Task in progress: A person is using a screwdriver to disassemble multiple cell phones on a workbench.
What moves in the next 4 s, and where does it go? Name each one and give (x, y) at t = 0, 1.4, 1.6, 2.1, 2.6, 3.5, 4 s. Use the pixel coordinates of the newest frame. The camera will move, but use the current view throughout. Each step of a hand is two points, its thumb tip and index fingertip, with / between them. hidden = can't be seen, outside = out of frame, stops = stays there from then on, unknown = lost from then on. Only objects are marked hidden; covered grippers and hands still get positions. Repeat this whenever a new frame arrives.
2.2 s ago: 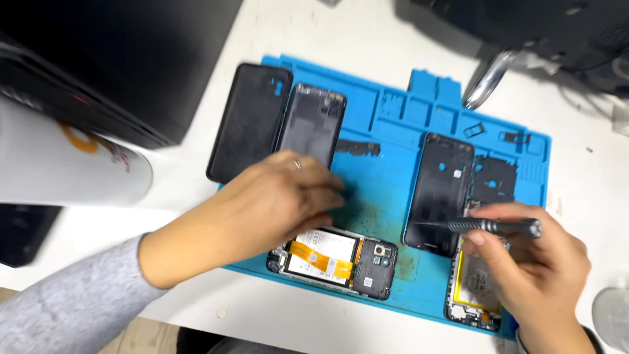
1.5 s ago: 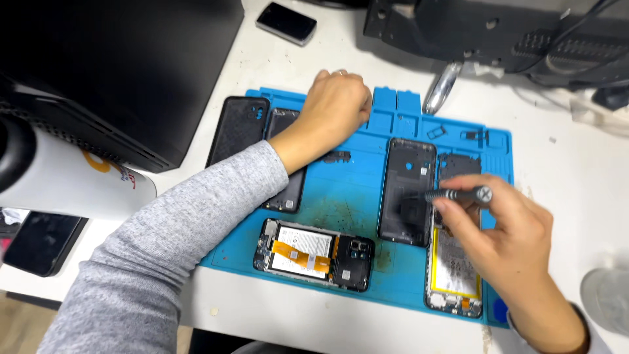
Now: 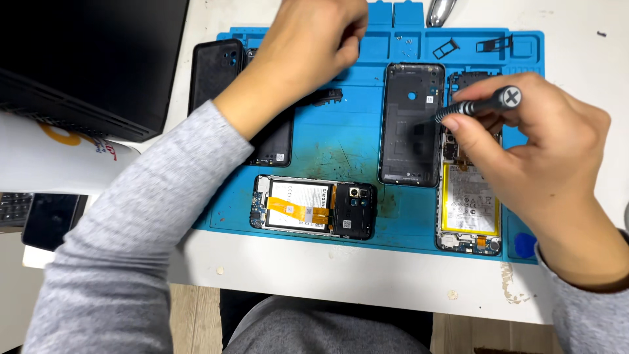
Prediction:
dark precision screwdriver with silver cap: (472, 107) (455, 116) (453, 118) (449, 121) (450, 123) (451, 122) (470, 109)
left hand: (341, 37)/(348, 39) (380, 228)/(383, 227) (381, 224)/(384, 226) (378, 222)/(381, 226) (370, 228)/(371, 226) (361, 205)/(363, 193) (326, 71)/(324, 68)
right hand: (448, 109)/(470, 99) (434, 120)/(454, 116) (432, 121)/(452, 115) (429, 126)/(449, 116) (429, 125)/(449, 119) (431, 123)/(450, 119) (449, 120)/(465, 104)

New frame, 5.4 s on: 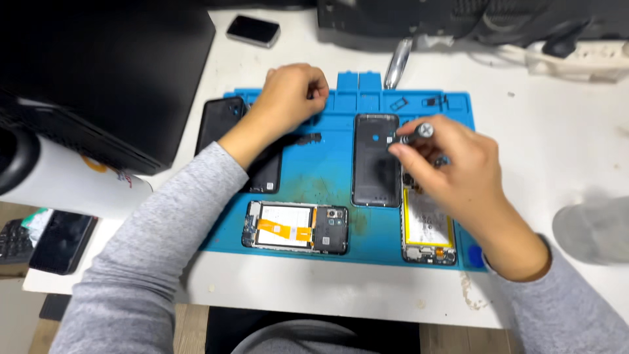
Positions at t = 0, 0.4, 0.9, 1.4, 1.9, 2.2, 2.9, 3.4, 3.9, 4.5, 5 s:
left hand: (319, 99)/(323, 100) (322, 128)/(324, 121) (324, 134)/(328, 127) (326, 141)/(327, 133) (335, 170)/(329, 168) (323, 210)/(331, 210) (316, 190)/(321, 177) (316, 191)/(323, 187) (315, 187)/(319, 182) (320, 197)/(320, 193) (325, 207)/(328, 208)

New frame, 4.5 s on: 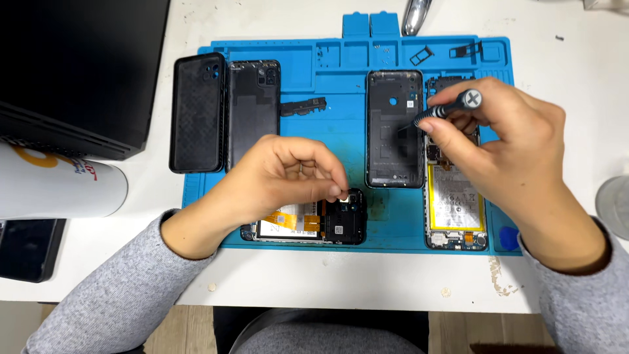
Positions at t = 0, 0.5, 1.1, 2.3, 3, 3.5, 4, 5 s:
dark precision screwdriver with silver cap: (442, 111) (443, 110) (443, 113) (444, 114) (444, 115) (455, 115) (447, 116) (455, 103)
left hand: (342, 192)/(342, 188) (347, 203)/(351, 205) (371, 239)/(360, 243) (372, 237)/(370, 240) (369, 228)/(360, 237) (305, 172)/(306, 171) (300, 172)/(297, 173) (298, 166)/(297, 164)
right hand: (424, 116)/(440, 103) (424, 115)/(440, 104) (422, 116)/(440, 107) (424, 117)/(443, 109) (426, 117)/(441, 111) (433, 119)/(448, 109) (433, 126)/(444, 109) (442, 114)/(448, 94)

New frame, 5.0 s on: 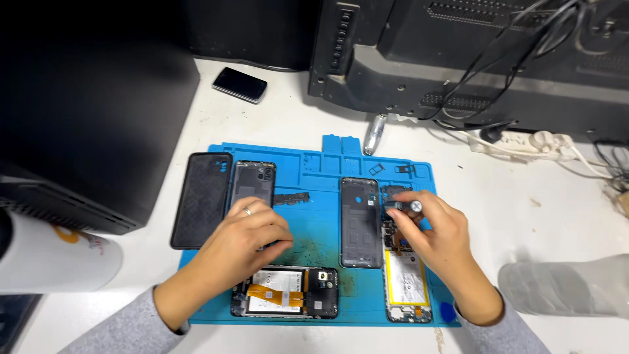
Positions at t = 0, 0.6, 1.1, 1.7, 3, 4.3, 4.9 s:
left hand: (287, 245)/(287, 243) (305, 158)/(307, 160) (316, 151)/(314, 154) (306, 154)/(311, 152) (301, 265)/(299, 261) (331, 310)/(319, 313) (332, 302)/(324, 308)

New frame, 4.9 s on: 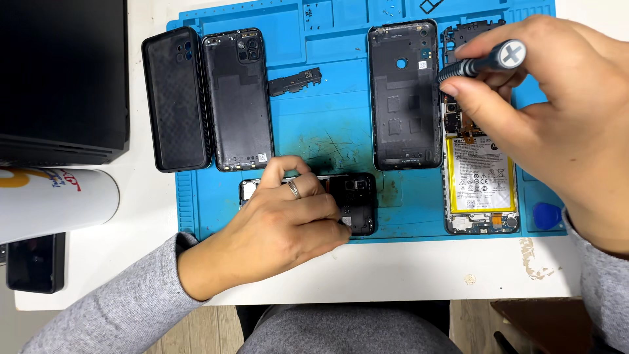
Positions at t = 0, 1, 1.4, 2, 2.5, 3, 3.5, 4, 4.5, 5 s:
dark precision screwdriver with silver cap: (472, 67) (470, 74) (469, 74) (457, 54) (474, 57) (479, 78) (476, 97) (477, 82) (475, 83) (467, 87)
left hand: (353, 224)/(344, 231) (340, 217)/(344, 230) (344, 224)/(345, 229) unknown
right hand: (448, 72)/(469, 57) (444, 80)/(468, 63) (446, 79)/(469, 63) (447, 66)/(453, 41) (451, 79)/(466, 57) (455, 91)/(471, 62) (457, 108)/(477, 80) (462, 92)/(477, 75) (463, 94)/(477, 70) (449, 97)/(472, 73)

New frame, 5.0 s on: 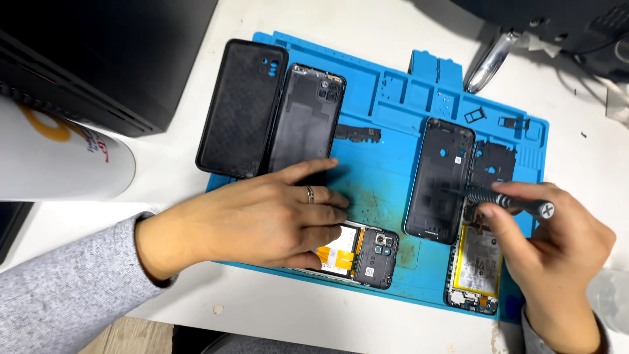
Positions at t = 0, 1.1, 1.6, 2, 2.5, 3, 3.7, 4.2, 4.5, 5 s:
dark precision screwdriver with silver cap: (501, 200) (507, 194) (514, 199) (516, 200) (521, 202) (520, 201) (518, 200) (515, 196) (512, 197) (507, 197)
left hand: (327, 267)/(334, 233) (387, 76)/(389, 83) (387, 78)/(393, 83) (387, 74)/(388, 83) (408, 69)/(401, 79) (391, 77)/(388, 87) (393, 174)/(398, 177) (383, 294)/(370, 300) (389, 284)/(367, 295) (393, 286)/(371, 296)
right hand: (485, 201)/(507, 191) (494, 202)/(509, 192) (499, 206)/(519, 198) (503, 208)/(520, 200) (507, 211)/(523, 201) (506, 211)/(523, 202) (498, 201)/(522, 190) (497, 197)/(513, 186) (492, 201)/(508, 188) (486, 197)/(506, 187)

